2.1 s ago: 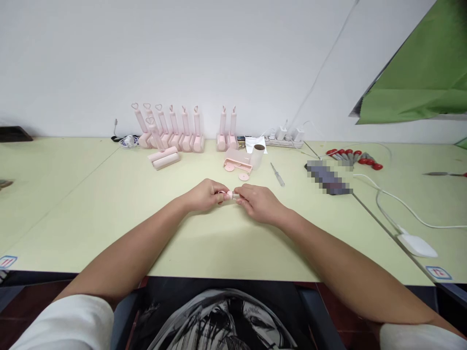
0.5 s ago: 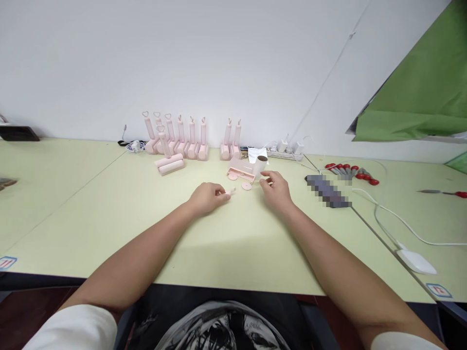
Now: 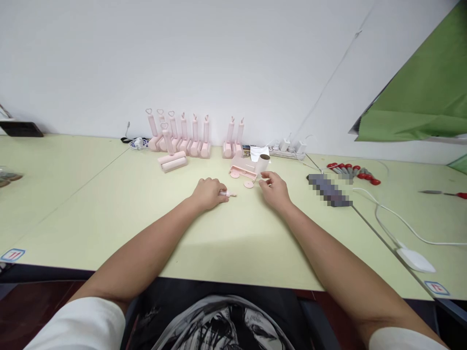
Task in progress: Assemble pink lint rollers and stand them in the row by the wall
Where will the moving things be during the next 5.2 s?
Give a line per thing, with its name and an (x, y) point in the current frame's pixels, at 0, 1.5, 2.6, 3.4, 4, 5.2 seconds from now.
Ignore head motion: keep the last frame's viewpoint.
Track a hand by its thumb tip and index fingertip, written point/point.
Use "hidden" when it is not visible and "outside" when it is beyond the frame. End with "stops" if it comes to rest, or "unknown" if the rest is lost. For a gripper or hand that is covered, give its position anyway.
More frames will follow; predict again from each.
white adhesive roll: (261, 166) (232, 172) (235, 178) (235, 178) (237, 178) (215, 169)
round pink end cap: (249, 184) (248, 184) (253, 178) (253, 177) (254, 177) (224, 178)
left hand: (228, 199)/(226, 194) (223, 173)/(222, 168) (223, 176)/(225, 174) (224, 175)/(226, 174) (225, 175)/(229, 177) (215, 163)/(211, 159)
right hand: (261, 181)/(260, 174) (251, 185)/(247, 177) (253, 180)/(255, 174) (252, 182)/(253, 176) (253, 181)/(254, 177) (226, 203)/(223, 179)

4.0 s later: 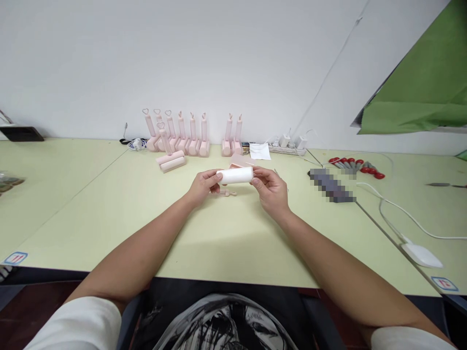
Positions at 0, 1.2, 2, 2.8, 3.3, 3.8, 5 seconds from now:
white adhesive roll: (235, 176) (212, 167) (219, 169) (230, 176) (236, 182) (235, 183) (231, 180)
round pink end cap: (252, 174) (222, 176) hidden hidden hidden hidden hidden
round pink end cap: hidden hidden hidden (250, 183) (243, 181) (242, 181) (237, 175)
left hand: (224, 173)/(228, 175) (213, 161)/(209, 158) (223, 177)/(219, 160) (229, 187)/(231, 169) (235, 192)/(241, 174) (235, 192)/(241, 175) (229, 189)/(235, 172)
right hand: (252, 179)/(253, 174) (226, 201)/(222, 178) (232, 180)/(233, 183) (247, 185)/(246, 185) (245, 186)/(244, 181) (244, 187)/(242, 180) (237, 194)/(234, 174)

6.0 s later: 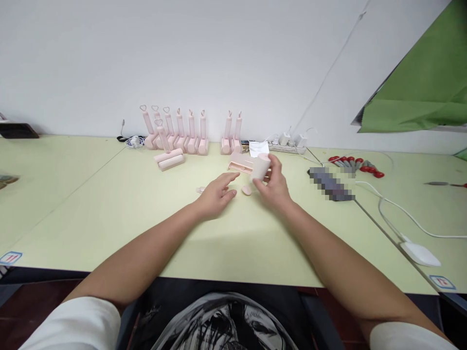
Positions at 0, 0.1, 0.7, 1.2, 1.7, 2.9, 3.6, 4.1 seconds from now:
white adhesive roll: (260, 168) (271, 166) (254, 176) (248, 177) (242, 178) hidden (242, 177) (243, 176)
round pink end cap: (247, 191) (247, 191) (218, 181) (219, 183) hidden (222, 171) (223, 170) (227, 168)
round pink end cap: (264, 158) (276, 155) (257, 165) (251, 167) (253, 181) hidden hidden hidden
left hand: (235, 191)/(241, 174) (229, 187)/(236, 178) (221, 182)/(227, 178) (223, 183)/(228, 180) (232, 187)/(231, 172) (223, 175)/(220, 174) (224, 167)/(229, 166) (236, 175)/(235, 160)
right hand: (254, 180)/(266, 156) (262, 176)/(276, 154) (250, 185)/(258, 162) (247, 189)/(253, 166) (245, 186)/(245, 168) unknown

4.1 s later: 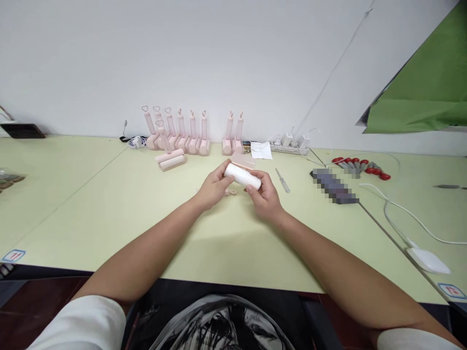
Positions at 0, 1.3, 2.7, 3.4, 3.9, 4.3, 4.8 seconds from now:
white adhesive roll: (243, 177) (221, 171) (237, 182) (235, 181) stops
pink roller frame: (244, 166) (244, 166) (254, 167) (247, 173) (241, 180) stops
left hand: (236, 176)/(235, 160) (229, 168)/(213, 157) (244, 186)/(236, 162) (243, 182)/(232, 160) (233, 175)/(227, 164) (235, 176)/(229, 165) (237, 175)/(232, 162)
right hand: (247, 186)/(248, 174) (252, 181)/(253, 167) (263, 169)/(258, 180) (249, 179)/(245, 179) (239, 188)/(237, 175) (239, 199)/(235, 184) (240, 200)/(237, 182)

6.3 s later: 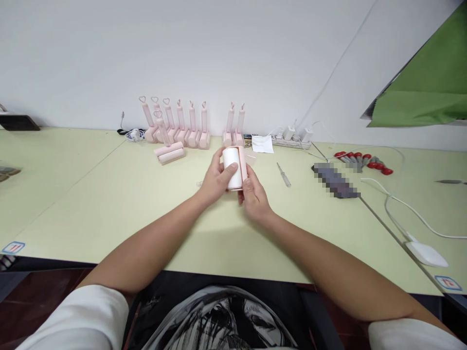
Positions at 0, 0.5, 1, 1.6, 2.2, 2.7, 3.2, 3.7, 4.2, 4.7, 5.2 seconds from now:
pink handle with heart loop: (201, 184) (217, 187) (240, 175) (238, 172) (237, 180) (242, 193) (243, 193) (246, 190) (251, 187) stops
white adhesive roll: (232, 168) (204, 158) (200, 158) (207, 164) (211, 168) (225, 179) stops
pink roller frame: (243, 166) (212, 157) (208, 159) (215, 167) (219, 171) (232, 183) stops
translucent roller cover: (250, 156) (250, 156) (250, 156) (250, 156) (250, 156) (250, 156) (250, 156) (250, 156) (253, 154) (232, 155) (226, 173)
left hand: (238, 162)/(224, 146) (210, 153)/(209, 152) (209, 158)/(208, 151) (215, 164)/(215, 156) (218, 168)/(219, 157) (232, 182)/(232, 171) (234, 183)/(234, 172) (240, 183)/(236, 175) (245, 161)/(249, 153) (229, 164)/(221, 161) (222, 173)/(222, 170)

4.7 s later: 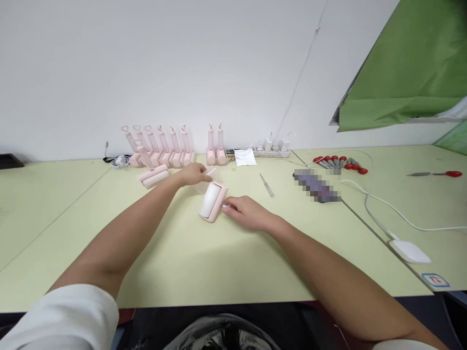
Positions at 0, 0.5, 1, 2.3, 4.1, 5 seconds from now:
pink handle with heart loop: (229, 208) (229, 205) (230, 206) (249, 184) (239, 183) (219, 153)
white adhesive roll: (210, 200) (210, 198) (211, 199) (228, 193) (227, 195) (215, 170)
pink roller frame: (218, 203) (218, 202) (218, 203) (231, 192) (229, 192) (216, 166)
translucent roller cover: (209, 175) (199, 194) (206, 196) (225, 194) (224, 197) hidden
assembled pink lint roller: (221, 153) (221, 153) (221, 153) (221, 153) hidden (216, 144)
left hand: (213, 182)/(206, 179) (203, 193)/(205, 189) (209, 197)/(212, 192) (223, 131)/(220, 112) unknown
right hand: (224, 208)/(226, 215) (224, 206)/(229, 214) (225, 207)/(227, 215) (232, 191)/(234, 188) (228, 190)/(230, 186) (213, 162)/(218, 162)

